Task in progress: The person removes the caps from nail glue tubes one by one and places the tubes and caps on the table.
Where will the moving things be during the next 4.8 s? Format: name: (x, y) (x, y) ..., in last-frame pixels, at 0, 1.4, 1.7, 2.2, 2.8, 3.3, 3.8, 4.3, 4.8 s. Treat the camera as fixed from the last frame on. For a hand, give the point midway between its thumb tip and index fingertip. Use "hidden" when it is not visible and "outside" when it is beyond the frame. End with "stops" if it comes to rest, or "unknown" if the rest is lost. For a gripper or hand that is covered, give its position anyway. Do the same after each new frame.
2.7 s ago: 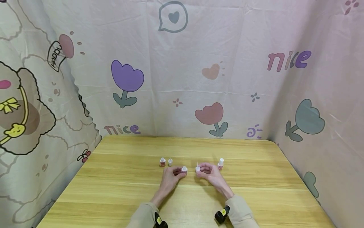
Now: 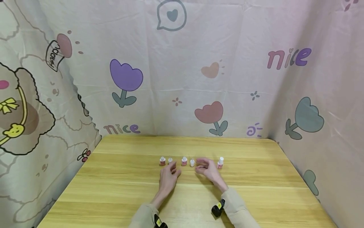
small pink nail glue bottle with white cap: (221, 163) (221, 163) (221, 163) (221, 163) (220, 162) (218, 164) (209, 170) (200, 172) (194, 172)
left hand: (175, 168) (195, 172) (202, 171) (213, 167) (219, 165) (217, 168) (208, 174) (199, 176) (193, 177)
right hand: (193, 168) (225, 173) (230, 172) (233, 171) (231, 170) (227, 169) (220, 170) (213, 171) (208, 172)

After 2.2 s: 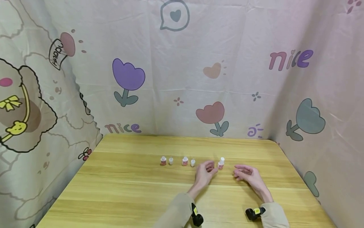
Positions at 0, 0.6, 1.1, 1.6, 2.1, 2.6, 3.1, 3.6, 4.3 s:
small pink nail glue bottle with white cap: (221, 163) (221, 162) (219, 165) (210, 170) (201, 172) (194, 172) stops
left hand: (214, 168) (220, 166) (218, 168) (209, 174) (200, 176) (194, 177) (190, 177) stops
right hand: (234, 171) (232, 170) (228, 169) (221, 170) (213, 171) (208, 172) (206, 172) (204, 172) (202, 172)

